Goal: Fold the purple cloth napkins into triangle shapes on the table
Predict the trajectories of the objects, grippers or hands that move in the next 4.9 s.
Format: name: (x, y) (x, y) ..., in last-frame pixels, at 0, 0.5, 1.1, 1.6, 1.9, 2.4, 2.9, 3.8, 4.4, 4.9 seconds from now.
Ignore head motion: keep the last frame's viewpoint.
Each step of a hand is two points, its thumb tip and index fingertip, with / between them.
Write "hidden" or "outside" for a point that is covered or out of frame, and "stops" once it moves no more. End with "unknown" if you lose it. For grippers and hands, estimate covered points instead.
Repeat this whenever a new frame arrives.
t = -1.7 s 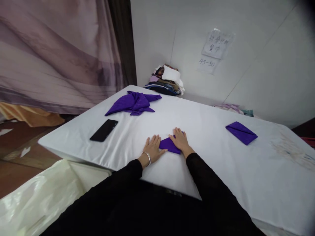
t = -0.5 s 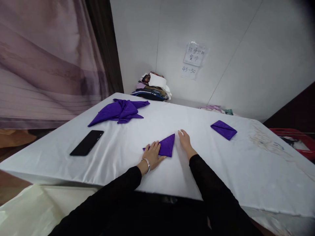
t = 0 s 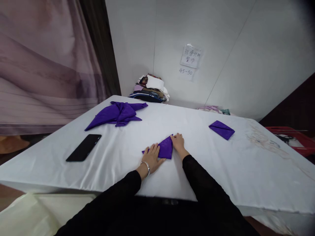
right hand: (172, 135)/(171, 139) (173, 136)/(171, 139) (173, 137)/(172, 139) (176, 134)/(175, 134) (162, 142)/(163, 136) (170, 133)/(168, 130) (171, 140)/(167, 139) (179, 148)/(175, 149) (178, 153)/(174, 151) (154, 153)/(159, 140)

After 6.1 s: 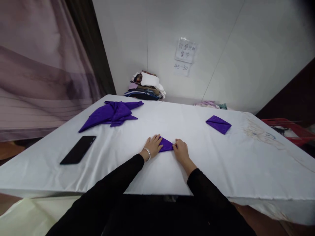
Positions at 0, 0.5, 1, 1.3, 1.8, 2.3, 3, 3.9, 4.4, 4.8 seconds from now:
purple triangular napkin: (164, 144) (164, 145) (158, 145) (157, 146) (158, 146) (163, 144) (164, 141) (165, 143) (164, 142) (161, 144)
left hand: (162, 145)/(162, 138) (161, 149)/(165, 139) (147, 148)/(147, 142) (142, 156)/(142, 150) (140, 156)/(143, 156) (163, 145)/(161, 138) (161, 146)/(161, 137) (164, 146)/(161, 136) (159, 147)/(162, 138) (159, 146)/(161, 137)
right hand: (175, 145)/(173, 146) (153, 146)/(156, 136) (163, 149)/(166, 139) (163, 149)/(167, 139) (163, 150)/(167, 139) (163, 150)/(166, 139) (162, 146)/(166, 134) (169, 150)/(172, 139) (154, 145)/(156, 133) (158, 147)/(160, 135)

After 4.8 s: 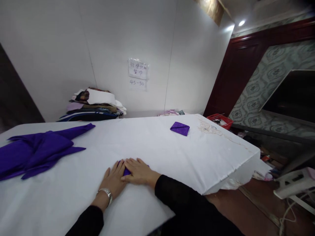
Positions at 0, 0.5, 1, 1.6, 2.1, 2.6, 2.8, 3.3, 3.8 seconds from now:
purple triangular napkin: (127, 172) (123, 174) (130, 172) (134, 170) (130, 171) (125, 172) (124, 175) (126, 173) (126, 176)
left hand: (125, 176)/(127, 163) (119, 185)/(113, 172) (131, 172)/(126, 161) (135, 173)/(130, 162) (130, 176)/(130, 162) (126, 179)/(123, 167) (112, 188)/(112, 176) (123, 173)/(117, 168) (125, 176)/(125, 172)
right hand: (121, 179)/(123, 161) (130, 180)/(132, 163) (131, 180)/(132, 163) (137, 171)/(139, 157) (118, 179)/(121, 163) (129, 179)/(130, 164) (133, 179)/(134, 163) (135, 178)/(135, 163) (138, 171)/(138, 157)

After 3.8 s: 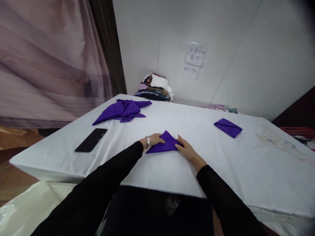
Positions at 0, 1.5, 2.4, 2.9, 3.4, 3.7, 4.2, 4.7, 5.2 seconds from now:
purple triangular napkin: (166, 144) (182, 140) (170, 146) stops
left hand: (166, 143)/(167, 141) (183, 151)/(180, 145) (154, 144)/(154, 138) (153, 144)/(153, 139) (151, 147)/(153, 141) (152, 144)/(152, 141) (152, 146)/(154, 147) (153, 143)/(154, 146) (153, 142)/(153, 146)
right hand: (176, 145)/(177, 134) (187, 136)/(188, 134) (157, 145)/(155, 140) (157, 145)/(155, 140) (155, 142)/(154, 143) (156, 141)/(155, 142) (156, 141)/(155, 142) (155, 142)/(153, 143) (155, 143)/(153, 140)

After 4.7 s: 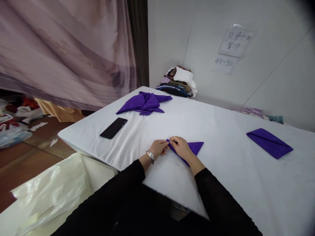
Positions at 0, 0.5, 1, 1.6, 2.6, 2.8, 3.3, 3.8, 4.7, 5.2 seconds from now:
left hand: (169, 142)/(169, 146) (168, 141)/(168, 145) (167, 141)/(167, 143) (163, 144)/(168, 141) (162, 142)/(168, 142) (169, 145)/(174, 140) (176, 156)/(173, 141) (178, 157)/(173, 141) (175, 148)/(172, 147) (188, 156)/(185, 145)
right hand: (171, 142)/(169, 142) (171, 143)/(169, 139) (170, 149)/(168, 144) (169, 149)/(167, 144) (168, 148)/(167, 143) (170, 148)/(168, 142) (171, 156)/(172, 141) (199, 150)/(201, 141) (193, 153)/(195, 146) (193, 151)/(192, 144)

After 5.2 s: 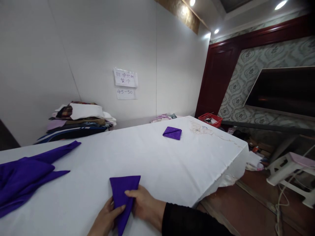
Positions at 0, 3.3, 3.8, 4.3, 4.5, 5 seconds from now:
purple triangular napkin: (123, 195) (184, 135) stops
right hand: (126, 194)/(125, 185) (183, 130)/(182, 129) (178, 131)/(180, 130) (176, 137)/(178, 132) (174, 141)/(175, 136) (170, 154)/(170, 146)

